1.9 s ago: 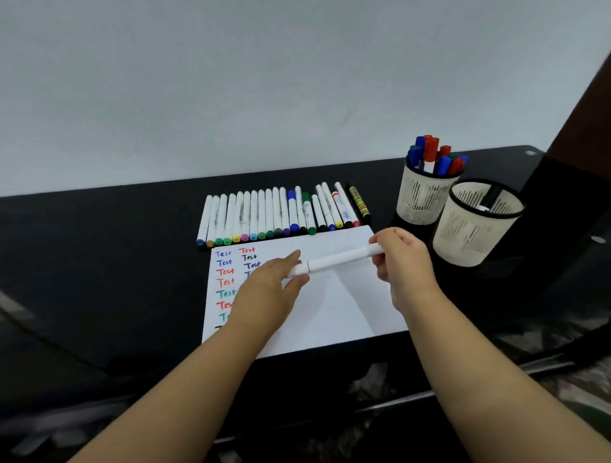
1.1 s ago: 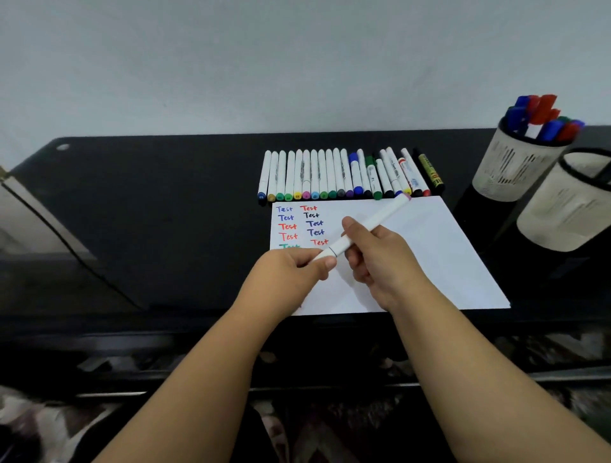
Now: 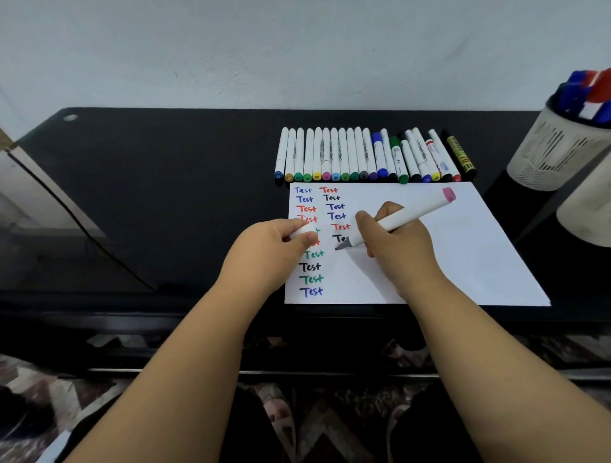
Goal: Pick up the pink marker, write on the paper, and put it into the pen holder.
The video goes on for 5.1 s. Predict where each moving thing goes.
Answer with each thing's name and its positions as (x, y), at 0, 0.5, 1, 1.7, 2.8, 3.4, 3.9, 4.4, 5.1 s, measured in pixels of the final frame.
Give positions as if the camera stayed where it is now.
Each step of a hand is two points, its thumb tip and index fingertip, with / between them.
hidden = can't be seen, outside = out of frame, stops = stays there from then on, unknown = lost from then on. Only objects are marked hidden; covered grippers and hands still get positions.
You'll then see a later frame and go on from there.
white marker with pink end: (399, 219) (408, 218) (410, 220) (418, 221) (422, 214) (404, 221) (376, 209) (395, 207) outside
white marker cap: (304, 231) (307, 231) (307, 231) (307, 230) (339, 242) (338, 238) (324, 226) hidden hidden
left hand: (314, 227)/(307, 212) (317, 227)/(307, 211) (316, 227)/(307, 212) (316, 226)/(306, 210) (355, 250)/(357, 229) (355, 239)/(353, 234) (343, 228)/(345, 224) (384, 209)/(381, 206) (455, 209)/(432, 182)
right hand: (361, 211)/(380, 233) (372, 216)/(391, 232) (375, 216)/(394, 233) (385, 217)/(404, 229) (375, 207)/(396, 224) (358, 207)/(395, 224) (395, 185)/(399, 193) (407, 208)/(402, 185) outside

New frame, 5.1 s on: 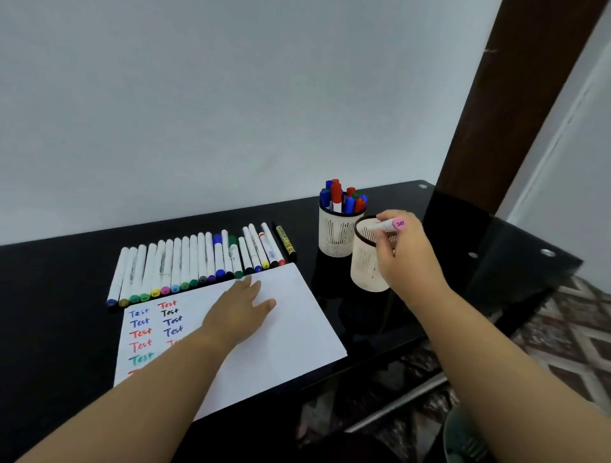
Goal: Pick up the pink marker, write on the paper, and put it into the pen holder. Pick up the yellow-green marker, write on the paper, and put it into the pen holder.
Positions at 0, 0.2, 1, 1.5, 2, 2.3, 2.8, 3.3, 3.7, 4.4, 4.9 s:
white marker with pink end: (385, 225) (382, 223) (377, 223) (395, 242) (395, 242) (395, 242) (395, 242) (395, 242) hidden hidden hidden
yellow-green marker: (284, 241) (284, 241) (284, 241) (284, 241) (282, 235) (289, 235) (289, 276) (231, 323) (206, 334) stops
black marker cap: hidden hidden hidden hidden hidden hidden (254, 292) (182, 365) (152, 382) stops
left hand: (273, 295)/(258, 274) (273, 295)/(258, 273) (271, 295)/(256, 273) (274, 293)/(259, 271) (272, 294)/(257, 269) (271, 295)/(258, 270) (269, 299)/(257, 267) (197, 358)/(197, 341) (168, 373)/(164, 367) (156, 378)/(149, 409) (161, 374)/(158, 387)
right hand: (378, 227)/(374, 220) (374, 230)/(379, 231) (362, 217)/(366, 207) (307, 225)/(308, 223) (292, 250)/(278, 240) (298, 246)/(296, 243) (312, 258)/(307, 260) (208, 312)/(211, 335) (176, 323)/(186, 345) (170, 333)/(176, 352) (179, 335)/(181, 351)

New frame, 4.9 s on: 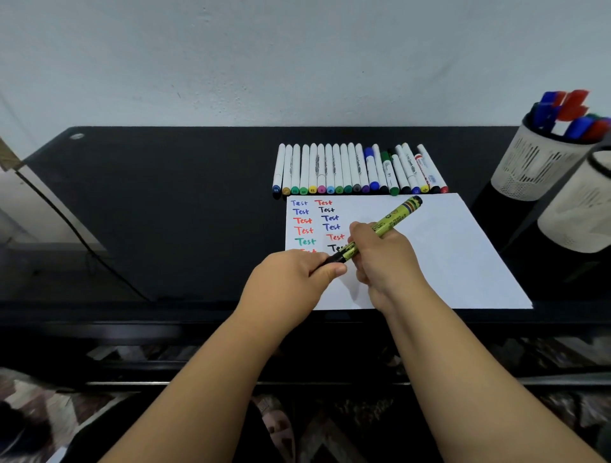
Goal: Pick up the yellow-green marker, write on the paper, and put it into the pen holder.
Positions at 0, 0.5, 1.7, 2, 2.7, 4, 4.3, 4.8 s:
yellow-green marker: (372, 232) (402, 222) (389, 240) (399, 237) (399, 238) (415, 231) (410, 229) (398, 235)
black marker cap: (330, 261) (302, 258) (305, 250) (306, 248) (310, 248) (319, 253) (333, 256) (332, 245)
left hand: (343, 256)/(330, 268) (318, 258)/(311, 244) (316, 248)/(313, 242) (316, 247)/(314, 240) (318, 244)/(306, 225) (334, 254)/(330, 239) (353, 261)/(349, 245) (345, 246)/(348, 237)
right hand: (351, 228)/(358, 242) (372, 208)/(378, 228) (357, 234)/(376, 254) (369, 229)/(385, 251) (369, 232)/(389, 253) (386, 224)/(405, 241) (373, 216)/(390, 239) (366, 221)/(369, 236)

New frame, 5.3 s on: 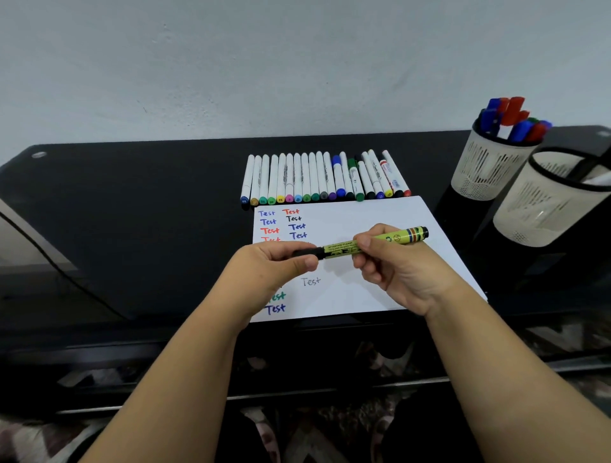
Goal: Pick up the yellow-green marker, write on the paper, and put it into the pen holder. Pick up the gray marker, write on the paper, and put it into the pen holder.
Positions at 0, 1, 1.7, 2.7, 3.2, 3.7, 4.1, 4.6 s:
yellow-green marker: (363, 243) (354, 228) (573, 152) (557, 165) (565, 170) (573, 174) stops
white marker with red end and gray tip: (397, 173) (397, 173) (397, 173) (397, 173) (397, 173) (397, 173) (396, 171) (414, 159)
left hand: (319, 255)/(319, 244) (317, 240)/(316, 232) (416, 203)/(394, 191) (398, 230)/(376, 203) (400, 228)/(377, 202) (399, 228)/(379, 199) stops
right hand: (352, 241)/(362, 247) (370, 223)/(386, 196) (563, 154)/(566, 134) (551, 157)/(559, 151) (543, 137)/(539, 143) (442, 174)/(437, 173) (403, 178)/(400, 176) (419, 165)/(419, 163)

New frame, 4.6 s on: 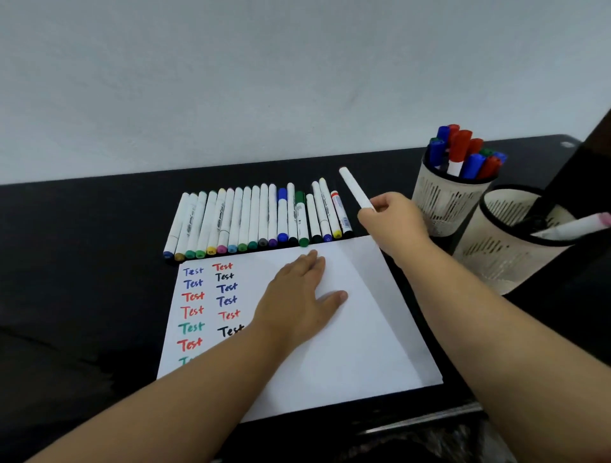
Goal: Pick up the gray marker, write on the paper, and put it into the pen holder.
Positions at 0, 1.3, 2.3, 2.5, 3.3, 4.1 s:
white marker with red end and gray tip: (361, 197) (261, 317) (299, 322) (302, 337) (295, 339) (303, 334)
white marker cap: hidden (209, 367) (163, 362) (165, 355) (178, 350) (180, 353)
left hand: (344, 282)/(323, 244) (210, 368)/(212, 401) (166, 360)/(181, 349) (168, 356)/(179, 334) (183, 352)/(189, 329) (186, 356)/(192, 332)
right hand: (364, 206)/(364, 203) (234, 306)/(232, 333) (256, 314)/(248, 337) (242, 337)/(261, 367) (242, 341)/(262, 368) (256, 337)/(275, 366)

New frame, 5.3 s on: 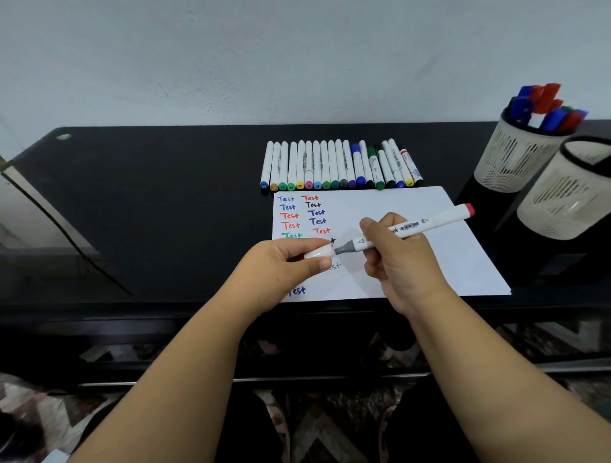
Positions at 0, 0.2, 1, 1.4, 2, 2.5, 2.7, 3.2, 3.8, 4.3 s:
white marker with red end and gray tip: (405, 230) (408, 227) (376, 230) (372, 234) (347, 220) (395, 213) (443, 203) (491, 216) (490, 216) (485, 215)
white marker cap: (319, 253) (317, 250) (309, 244) (312, 252) (297, 235) hidden hidden hidden hidden hidden
left hand: (332, 259)/(336, 240) (332, 255)/(334, 238) (322, 248)/(322, 236) (321, 254)/(324, 249) (305, 233)/(305, 217) (353, 199)/(358, 185) (400, 199)/(385, 169) (407, 219)/(380, 190) stops
right hand: (359, 220)/(381, 239) (362, 214)/(387, 234) (352, 222)/(339, 230) (351, 240)/(345, 236) (381, 204)/(384, 199) (419, 218)/(413, 203) (468, 213)/(466, 211) (500, 232)/(508, 230) (502, 231)/(504, 223) (503, 226)/(510, 216)

